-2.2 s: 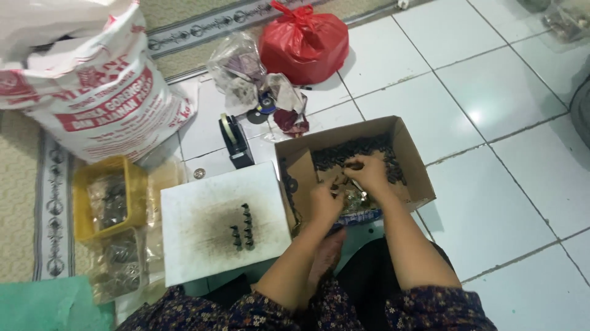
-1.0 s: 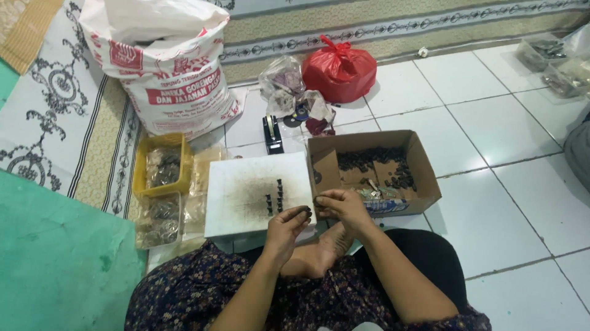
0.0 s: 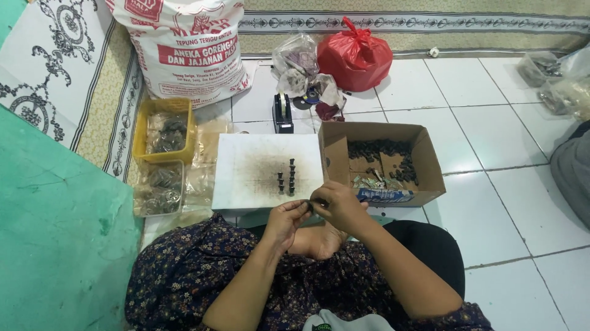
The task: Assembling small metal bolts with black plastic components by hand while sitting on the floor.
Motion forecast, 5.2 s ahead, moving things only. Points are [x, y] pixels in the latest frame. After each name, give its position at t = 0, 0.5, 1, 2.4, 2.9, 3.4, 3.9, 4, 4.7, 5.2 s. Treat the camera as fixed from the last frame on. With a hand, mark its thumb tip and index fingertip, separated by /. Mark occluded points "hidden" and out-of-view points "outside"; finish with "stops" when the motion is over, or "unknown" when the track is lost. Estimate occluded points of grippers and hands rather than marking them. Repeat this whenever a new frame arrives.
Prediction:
small bolt with black plastic component: [309, 206] [315, 206] [312, 206] [280, 165] [280, 172] stops
left hand: [307, 203]/[308, 202] [315, 207]/[316, 203] [311, 205]/[311, 203] [272, 160]/[273, 154] [277, 160]/[275, 151] [377, 163]/[375, 157] [377, 177]/[371, 175] [379, 174]/[372, 174] [370, 167]/[363, 165] [370, 166]/[361, 166]
right hand: [312, 205]/[312, 199] [320, 207]/[318, 203] [314, 208]/[314, 202] [286, 166]/[285, 164] [336, 158]/[337, 154] [409, 174]/[409, 170] [394, 177]/[392, 176] [384, 174]/[384, 173] [397, 171]/[397, 168] [398, 169]/[398, 172]

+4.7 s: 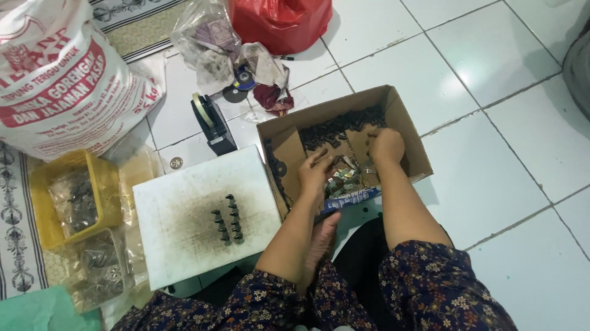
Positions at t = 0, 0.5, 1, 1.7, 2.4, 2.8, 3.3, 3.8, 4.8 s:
small bolt with black plastic component: [325, 160] [324, 161] [279, 184] [225, 234] [211, 236] [209, 228] [209, 203] [220, 197] [215, 203]
left hand: [333, 156]/[326, 152] [330, 159]/[323, 158] [278, 182]/[278, 176] [227, 219]/[231, 211] [212, 229]/[214, 220] [208, 222]/[214, 218] [192, 213]/[184, 203] [205, 210]/[201, 195] [356, 164]/[356, 157]
right hand: [372, 140]/[371, 137] [371, 141]/[371, 143] [290, 180]/[288, 173] [226, 235]/[226, 235] [218, 238]/[213, 229] [217, 223]/[212, 220] [213, 199]/[212, 195] [227, 193]/[225, 195] [382, 146]/[381, 148]

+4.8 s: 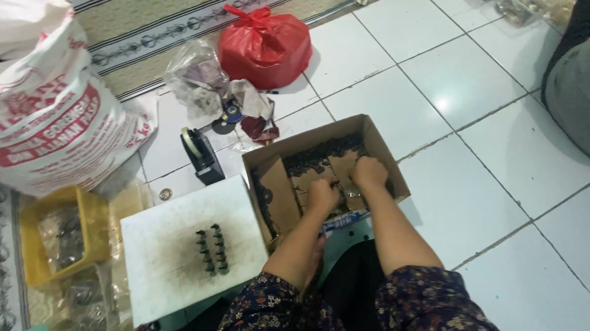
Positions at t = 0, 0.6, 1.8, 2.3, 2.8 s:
small bolt with black plastic component: hidden [331, 177] [205, 270] [194, 279] [162, 280]
left hand: [336, 190]/[335, 183] [334, 179]/[330, 175] [205, 269]/[208, 256] [198, 279]/[200, 266] [165, 284]/[162, 272]
right hand: [359, 172]/[359, 173] [333, 176]/[337, 173] [203, 265]/[200, 260] [189, 284]/[188, 280] [157, 290]/[161, 278]

